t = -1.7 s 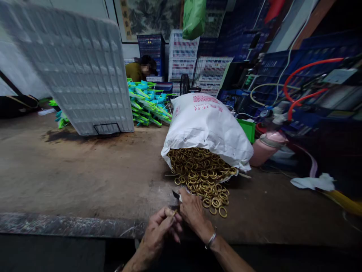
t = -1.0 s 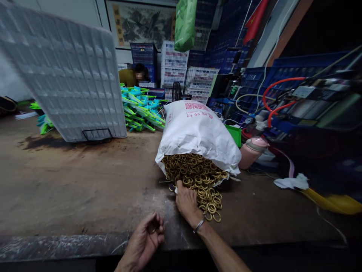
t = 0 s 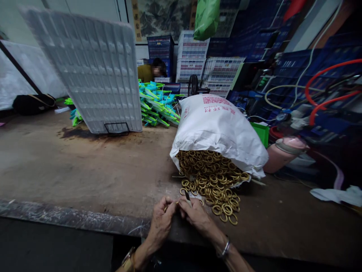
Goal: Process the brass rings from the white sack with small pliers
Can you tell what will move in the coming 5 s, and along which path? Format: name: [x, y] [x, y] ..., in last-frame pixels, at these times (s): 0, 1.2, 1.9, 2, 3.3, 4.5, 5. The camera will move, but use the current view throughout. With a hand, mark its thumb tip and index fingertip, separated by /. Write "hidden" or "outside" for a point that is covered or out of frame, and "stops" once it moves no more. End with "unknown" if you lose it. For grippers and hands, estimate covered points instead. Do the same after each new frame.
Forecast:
small cutting tool with white handle: [188, 199] [184, 206] [183, 195] [183, 195] [186, 203] [182, 211] [199, 201]
handful of brass rings: hidden hidden [166, 227] [164, 225] hidden hidden [170, 220]
brass ring: [178, 202] [176, 203] [171, 206] [170, 209] hidden hidden hidden
brass ring: [183, 192] [183, 192] hidden hidden [175, 205] [176, 207] [174, 210]
left hand: [179, 202]/[176, 208] [176, 202]/[175, 209] [171, 205]/[173, 214] [170, 203]/[173, 211] [176, 204]/[174, 212] [175, 206]/[174, 214] [174, 205]/[179, 217]
right hand: [179, 199]/[181, 212] [183, 206]/[179, 210] [189, 201]/[184, 194] [187, 198]/[183, 191] [177, 201]/[178, 209] [186, 217]/[179, 213] [204, 206]/[200, 197]

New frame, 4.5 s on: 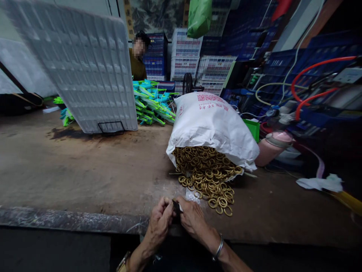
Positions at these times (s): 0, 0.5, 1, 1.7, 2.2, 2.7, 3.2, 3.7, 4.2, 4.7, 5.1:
small cutting tool with white handle: [179, 206] [196, 196] [194, 197] [184, 199] [184, 202] [179, 208] [181, 200] [182, 185] [183, 187] [186, 194] [187, 194]
handful of brass rings: hidden [168, 215] [166, 219] hidden hidden hidden hidden [161, 221] [163, 217] hidden hidden
brass ring: hidden hidden hidden [174, 205] [174, 204] [173, 203] [178, 211] hidden hidden hidden hidden
brass ring: hidden hidden hidden hidden hidden hidden hidden [181, 179] [181, 182] [174, 195] [174, 199]
left hand: [173, 201]/[172, 210] [171, 200]/[177, 211] [172, 202]/[171, 207] [174, 203]/[172, 212] [172, 202]/[172, 210] [173, 203]/[170, 211] [177, 210]/[175, 219] [167, 204]/[169, 202] [168, 200]/[167, 203] [175, 197]/[175, 195] [177, 200]/[176, 204]
right hand: [183, 212]/[176, 209] [201, 200]/[197, 192] [195, 199]/[194, 195] [176, 199]/[177, 207] [179, 201]/[176, 206] [185, 216]/[176, 210] [186, 207]/[181, 202] [187, 187]/[182, 182] [189, 191]/[183, 187] [179, 193]/[180, 199] [177, 194]/[179, 197]

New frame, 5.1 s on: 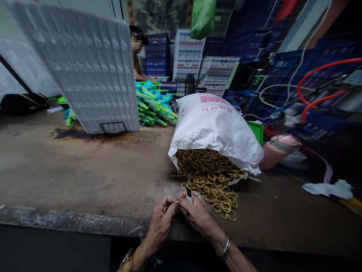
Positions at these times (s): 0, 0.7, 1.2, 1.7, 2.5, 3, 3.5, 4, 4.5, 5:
small cutting tool with white handle: [189, 198] [186, 200] [188, 198] [180, 209] [183, 188] [184, 190] [188, 192] [187, 194] [187, 201] [183, 204]
handful of brass rings: hidden hidden hidden hidden [162, 220] [164, 219] [167, 210] [171, 203] [170, 205] [169, 208]
brass ring: [176, 202] [176, 205] [176, 205] [175, 206] [167, 207] hidden hidden hidden hidden hidden
left hand: [179, 203]/[178, 208] [176, 203]/[176, 214] [174, 204]/[176, 211] [173, 203]/[172, 208] [167, 203]/[169, 206] [170, 202]/[170, 206] [178, 195]/[178, 200] [181, 199]/[181, 203] [180, 196]/[177, 203] [180, 200]/[177, 206]
right hand: [179, 198]/[181, 201] [177, 201]/[178, 207] [179, 199]/[179, 209] [185, 216]/[176, 212] [187, 191]/[185, 187] [185, 192]/[184, 190] [180, 191]/[182, 194] [180, 191]/[180, 198] [186, 201]/[183, 204] [190, 210]/[181, 204]

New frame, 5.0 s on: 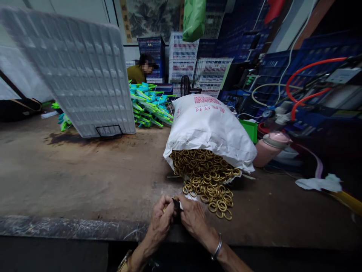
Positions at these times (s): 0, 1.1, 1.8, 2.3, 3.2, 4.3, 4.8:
small cutting tool with white handle: [179, 205] [179, 196] [184, 198] [185, 200] [178, 210] [190, 194] [193, 198]
handful of brass rings: [165, 210] [156, 214] [163, 209] [163, 209] [168, 220] hidden hidden
brass ring: [174, 199] [152, 205] hidden hidden hidden hidden hidden
brass ring: [186, 190] [175, 199] [174, 205] [173, 205] [172, 206] hidden hidden
brass ring: hidden hidden hidden hidden hidden [186, 191] [182, 197]
left hand: [175, 201]/[172, 207] [163, 202]/[162, 204] [173, 203]/[176, 205] [174, 204]/[173, 217] [172, 203]/[171, 216] unknown
right hand: [186, 211]/[178, 205] [181, 200]/[179, 199] [174, 203]/[176, 204] [176, 200]/[179, 206] [184, 215]/[176, 210] [194, 199]/[187, 193] [182, 195]/[186, 200]

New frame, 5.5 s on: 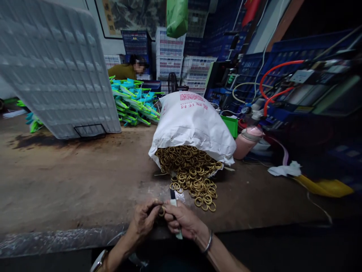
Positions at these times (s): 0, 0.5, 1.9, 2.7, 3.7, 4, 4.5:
small cutting tool with white handle: [174, 202] [172, 208] [168, 209] [176, 192] [177, 190] [179, 195] [177, 198]
brass ring: hidden hidden hidden hidden [171, 192] [168, 203] [168, 208]
left hand: [161, 207]/[163, 206] [162, 204]/[159, 204] [162, 207]/[162, 210] [159, 210]/[159, 216] [163, 202]/[161, 195] [166, 207]/[166, 199] [162, 214]/[166, 207]
right hand: [163, 206]/[167, 208] [162, 205]/[164, 211] [175, 215]/[166, 211] [179, 194]/[176, 190] [175, 193]/[173, 194] [168, 201]/[172, 203] [168, 204]/[174, 206]

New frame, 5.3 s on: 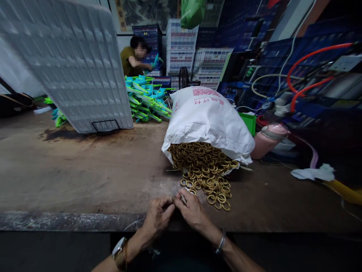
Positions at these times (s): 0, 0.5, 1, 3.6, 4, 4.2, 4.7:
small cutting tool with white handle: [183, 199] [185, 197] [186, 199] hidden hidden [201, 190] [191, 189]
brass ring: hidden hidden hidden hidden hidden [190, 197] [180, 192]

